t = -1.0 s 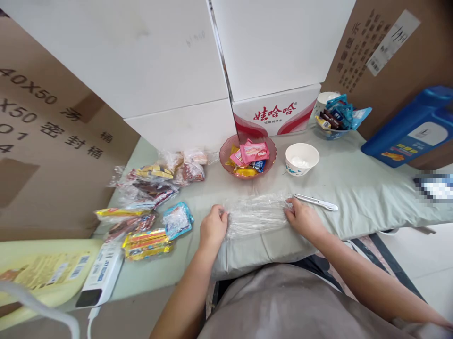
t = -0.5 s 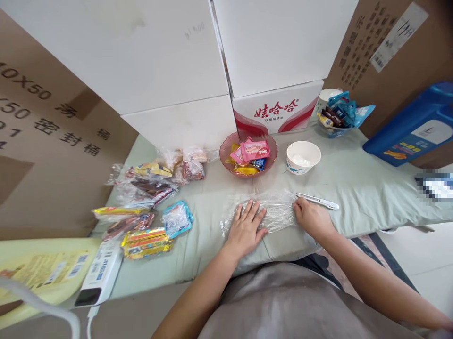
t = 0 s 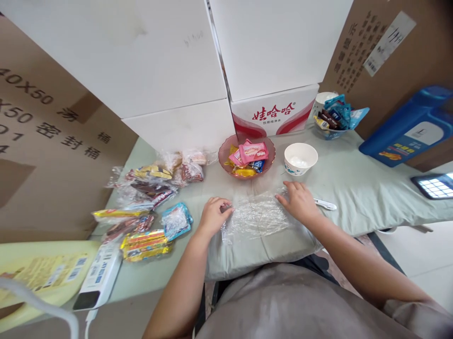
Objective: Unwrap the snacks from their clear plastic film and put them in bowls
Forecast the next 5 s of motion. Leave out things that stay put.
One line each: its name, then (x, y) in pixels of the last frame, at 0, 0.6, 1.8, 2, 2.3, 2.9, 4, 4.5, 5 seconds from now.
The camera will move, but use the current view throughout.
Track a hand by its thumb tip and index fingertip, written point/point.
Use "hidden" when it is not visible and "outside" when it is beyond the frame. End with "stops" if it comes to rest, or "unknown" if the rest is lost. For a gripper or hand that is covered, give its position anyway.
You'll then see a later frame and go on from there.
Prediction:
clear plastic film: (258, 218) (256, 224) (258, 218) (259, 219) (256, 211) (258, 208) (257, 215) (249, 218) (252, 210)
left hand: (231, 208)/(230, 205) (237, 210)/(235, 209) (236, 243)/(237, 235) (226, 245)/(230, 247) (224, 212)/(225, 212) (261, 229)/(256, 205) (268, 249)/(271, 229) (261, 236)/(263, 228) (250, 221)/(252, 217)
right hand: (279, 196)/(284, 185) (278, 208)/(277, 207) (291, 234)/(284, 220) (299, 235)/(292, 228) (290, 205)/(287, 205) (265, 230)/(264, 204) (254, 205)/(249, 202) (241, 206)/(243, 204) (263, 240)/(256, 216)

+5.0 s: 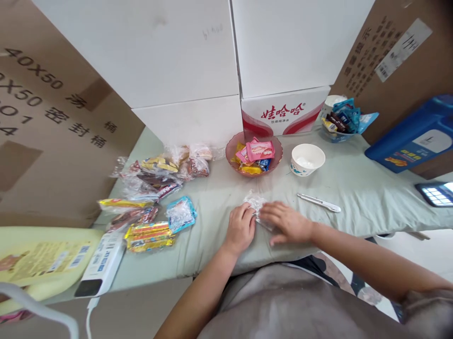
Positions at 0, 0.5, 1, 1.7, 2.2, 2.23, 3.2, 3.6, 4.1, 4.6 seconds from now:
clear plastic film: (257, 207) (265, 224) (264, 222) (264, 217) (257, 216) (257, 216) hidden hidden hidden hidden
clear plastic film: (180, 214) (180, 214) (180, 214) (180, 214) (180, 214) (180, 214) (180, 214) (180, 214) (237, 205) (262, 211)
blue snack packets: (180, 215) (180, 215) (180, 215) (180, 215) (180, 215) (180, 215) (180, 215) (180, 215) (238, 207) (261, 213)
white utility knife: (319, 202) (319, 202) (319, 202) (319, 202) (319, 202) (319, 202) (319, 202) (319, 202) (312, 201) (286, 208)
left hand: (254, 218)/(257, 214) (260, 224)/(263, 220) (258, 222)/(261, 219) (258, 223)/(261, 217) (255, 218)/(256, 212) (256, 218)/(256, 211) (256, 218)/(258, 214) (217, 214)/(220, 208) (230, 204)/(230, 201) (249, 214)/(255, 212)
right hand: (267, 237)/(260, 214) (273, 254)/(269, 247) (270, 243)/(269, 241) (271, 230)/(267, 229) (257, 208)/(258, 207) (258, 206)/(260, 206) (297, 166)/(296, 165) (304, 165)/(304, 160) (317, 205)/(310, 199) (296, 210)/(286, 206)

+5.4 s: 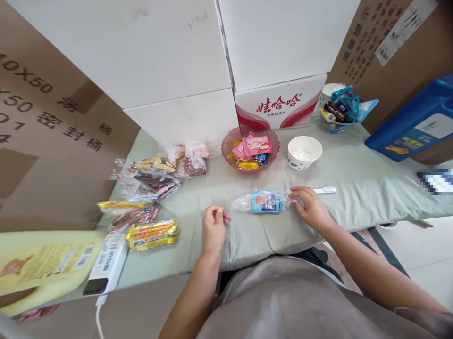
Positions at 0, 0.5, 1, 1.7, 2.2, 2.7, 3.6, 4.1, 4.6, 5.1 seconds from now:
clear plastic film: (260, 202) (271, 196) (263, 193) (267, 207) (267, 204) (259, 206) (281, 208) (260, 212) (264, 227) (273, 219)
blue snack packets: (266, 202) (269, 197) (263, 197) (268, 209) (266, 208) (263, 207) (274, 148) (264, 153) stops
left hand: (221, 208)/(221, 209) (258, 204)/(258, 191) (252, 190)/(250, 178) (259, 237)/(258, 238) (246, 204)/(252, 200) (248, 207)/(253, 201) (249, 209)/(255, 199) (248, 211)/(251, 201) (259, 212)/(264, 202) (258, 211)/(257, 195)
right hand: (294, 199)/(289, 198) (298, 189)/(293, 187) (272, 199)/(270, 188) (294, 222)/(295, 221) (259, 228)/(253, 212) (259, 206)/(256, 194) (276, 135)/(280, 129) (261, 214)/(256, 200) (272, 244)/(265, 227) (303, 207)/(301, 207)

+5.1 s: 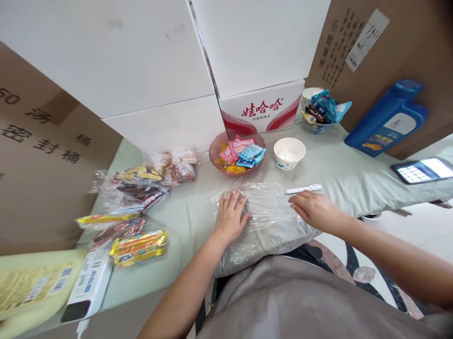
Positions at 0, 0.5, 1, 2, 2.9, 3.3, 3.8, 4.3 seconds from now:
clear plastic film: (263, 220) (249, 223) (252, 221) (245, 209) (248, 214) (247, 208) (243, 209) (270, 227)
left hand: (249, 213)/(247, 198) (217, 215)/(216, 203) (216, 263)/(223, 264) (205, 211)/(200, 206) (213, 244)/(219, 243) (209, 213)/(211, 212) (244, 224)/(239, 204) (267, 237)/(271, 226)
right hand: (290, 206)/(289, 206) (266, 204)/(266, 184) (297, 244)/(287, 240) (277, 196)/(279, 186) (292, 223)/(285, 221) (281, 195)/(279, 194) (258, 229)/(252, 204) (297, 248)/(285, 250)

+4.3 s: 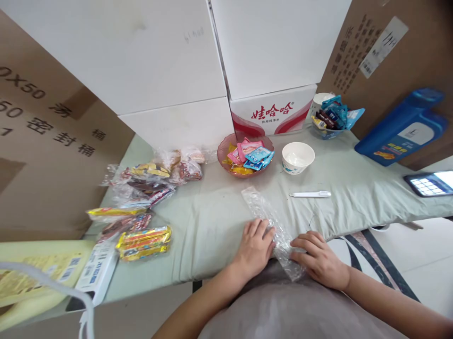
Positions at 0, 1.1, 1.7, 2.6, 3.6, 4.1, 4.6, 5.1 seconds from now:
clear plastic film: (275, 232) (271, 215) (271, 217) (276, 231) (273, 218) (292, 154) hidden hidden
left hand: (272, 242)/(276, 231) (271, 228)/(270, 222) (265, 225)/(265, 218) (268, 228)/(275, 228) (269, 226)/(270, 216) (259, 218)/(262, 218) (257, 224)/(261, 220) (192, 156)/(182, 147)
right hand: (302, 255)/(290, 256) (276, 195)/(275, 189) (269, 202)/(266, 192) (283, 253)/(274, 256) (278, 214)/(274, 211) (294, 160)/(291, 156) (295, 161)/(294, 155) (306, 205)/(302, 197)

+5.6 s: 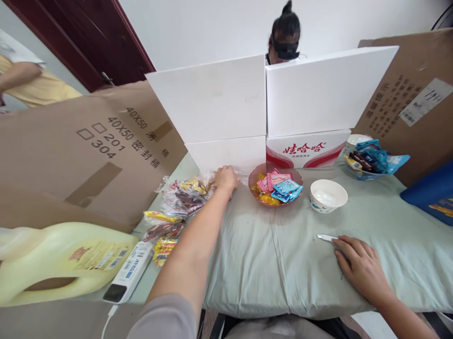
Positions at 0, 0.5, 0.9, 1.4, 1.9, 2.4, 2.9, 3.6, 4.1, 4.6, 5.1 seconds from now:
white utility knife: (333, 240) (332, 240) (332, 240) (332, 237) (332, 244) (319, 243) (357, 258) stops
clear plastic film: (234, 175) (232, 178) (237, 177) (279, 224) (287, 242) (288, 244) (285, 244) (282, 241) (290, 249) (287, 267) (287, 267)
pale orange biscuit packet: hidden hidden hidden (274, 223) (282, 242) (282, 245) (284, 246) (282, 246) (283, 246) (281, 245) hidden
left hand: (231, 174)/(232, 172) (240, 187)/(240, 179) (236, 177)/(240, 177) (269, 222)/(275, 219) (274, 238)/(273, 227) (275, 255)/(271, 236) (263, 234)/(258, 237) (262, 246)/(265, 238) (271, 260)/(278, 253) (277, 252)/(285, 238) (267, 170)/(270, 169)
right hand: (337, 250)/(333, 241) (337, 250)/(333, 241) (336, 251)/(333, 241) (338, 248)/(332, 239) (339, 248)/(328, 243) (332, 255)/(315, 245) (299, 260)/(295, 237) (297, 235)/(288, 231) (290, 307)/(275, 280) (294, 236)/(284, 228) (294, 235)/(286, 230)

